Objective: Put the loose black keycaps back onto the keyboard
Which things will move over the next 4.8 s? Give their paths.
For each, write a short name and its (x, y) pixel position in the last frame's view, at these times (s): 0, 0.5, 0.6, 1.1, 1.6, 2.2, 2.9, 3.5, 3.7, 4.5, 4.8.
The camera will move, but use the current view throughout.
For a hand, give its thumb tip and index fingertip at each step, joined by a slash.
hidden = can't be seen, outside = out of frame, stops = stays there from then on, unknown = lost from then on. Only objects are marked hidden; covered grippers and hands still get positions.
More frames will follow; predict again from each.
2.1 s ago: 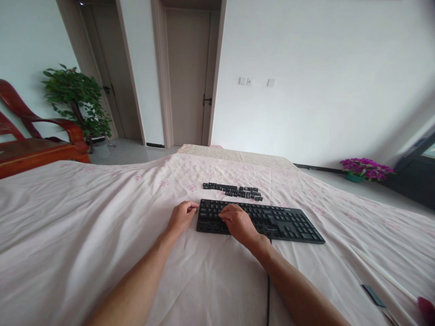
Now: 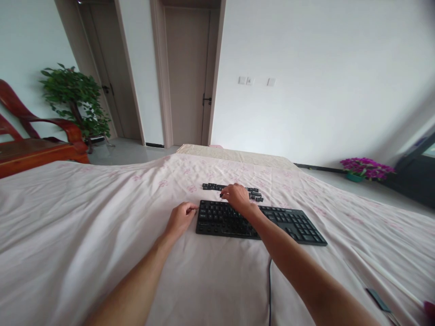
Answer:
black keycap: (222, 196) (229, 216) (229, 217) (227, 219) (226, 219) hidden hidden hidden hidden hidden hidden
right hand: (224, 197)/(223, 195) (232, 217)/(230, 216) (231, 218)/(229, 217) (229, 219)/(227, 219) (232, 222)/(229, 226) (266, 213)/(256, 207) (308, 217)/(309, 213) (308, 217)/(307, 213) (308, 217)/(307, 213) (305, 219)/(304, 214) (304, 218)/(303, 214)

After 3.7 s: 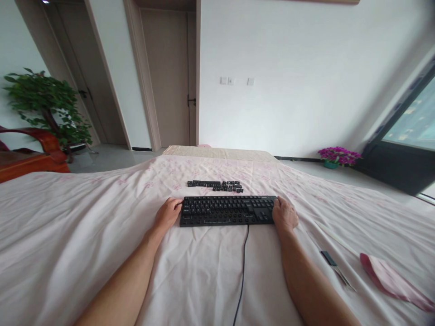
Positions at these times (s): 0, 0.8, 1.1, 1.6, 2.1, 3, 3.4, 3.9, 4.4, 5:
left hand: (180, 204)/(184, 202) (180, 205)/(184, 201) (180, 205)/(184, 201) (179, 205)/(184, 201) (189, 201)/(185, 203) (209, 215)/(208, 199) (215, 227)/(213, 207) (208, 220)/(206, 202) (202, 215)/(203, 200) (189, 199)/(192, 193)
right hand: (278, 200)/(279, 197) (276, 202)/(277, 198) (275, 202)/(276, 198) (276, 201)/(276, 198) (275, 202)/(277, 197) (275, 202)/(276, 197) (275, 202)/(276, 198) (269, 195)/(269, 189) (220, 188)/(219, 188) (214, 188)/(215, 188)

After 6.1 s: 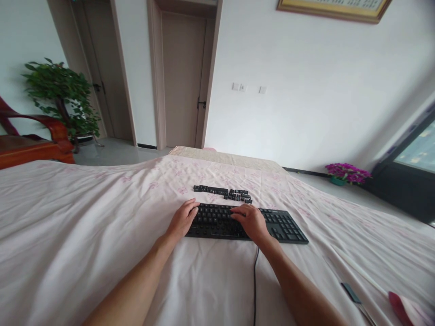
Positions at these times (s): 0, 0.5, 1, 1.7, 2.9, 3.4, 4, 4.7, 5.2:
black keycap: (231, 213) (226, 221) (222, 220) (222, 221) hidden hidden hidden hidden hidden
right hand: (233, 213)/(231, 211) (228, 222)/(226, 219) (222, 221)/(221, 221) (223, 222)/(223, 225) (234, 213)/(227, 212) (229, 197)/(229, 198) (228, 194)/(227, 195) (227, 196)/(226, 197) (225, 200)/(223, 197)

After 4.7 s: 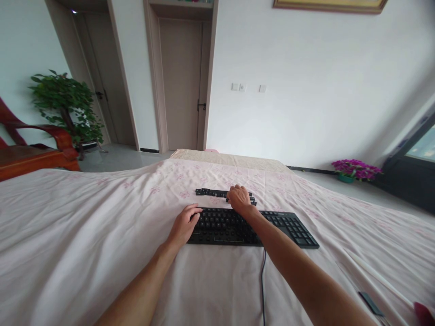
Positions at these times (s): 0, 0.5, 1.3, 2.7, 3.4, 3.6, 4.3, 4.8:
black keycap: (228, 199) (225, 200) (235, 225) (231, 228) (231, 227) (230, 227) (231, 228) hidden
right hand: (229, 199)/(229, 200) (228, 203)/(226, 201) (237, 224)/(234, 221) (232, 229)/(230, 230) (232, 227)/(229, 228) (232, 227)/(231, 231) (236, 235)/(231, 234) (241, 209)/(236, 207)

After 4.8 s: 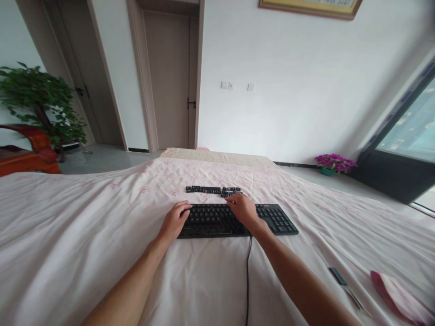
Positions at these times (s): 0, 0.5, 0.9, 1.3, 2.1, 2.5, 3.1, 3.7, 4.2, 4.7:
black keycap: hidden (223, 195) (222, 195) (220, 195) (223, 219) (223, 220) (223, 220) hidden hidden hidden
right hand: (229, 203)/(225, 201) (225, 193)/(224, 194) (224, 196)/(223, 196) (222, 196)/(220, 196) (225, 220)/(222, 220) (225, 220)/(223, 222) (232, 223)/(222, 225) (229, 193)/(230, 196) (228, 194)/(228, 196) (230, 204)/(229, 203)

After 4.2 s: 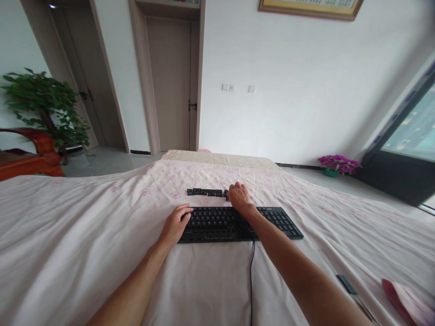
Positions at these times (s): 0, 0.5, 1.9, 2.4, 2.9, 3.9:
black keycap: (228, 199) (230, 207) (233, 223) stops
right hand: (229, 197)/(230, 199) (232, 207)/(230, 206) (235, 228)/(235, 230) (234, 223)/(235, 229) (232, 223)/(228, 221) (232, 225)/(233, 229)

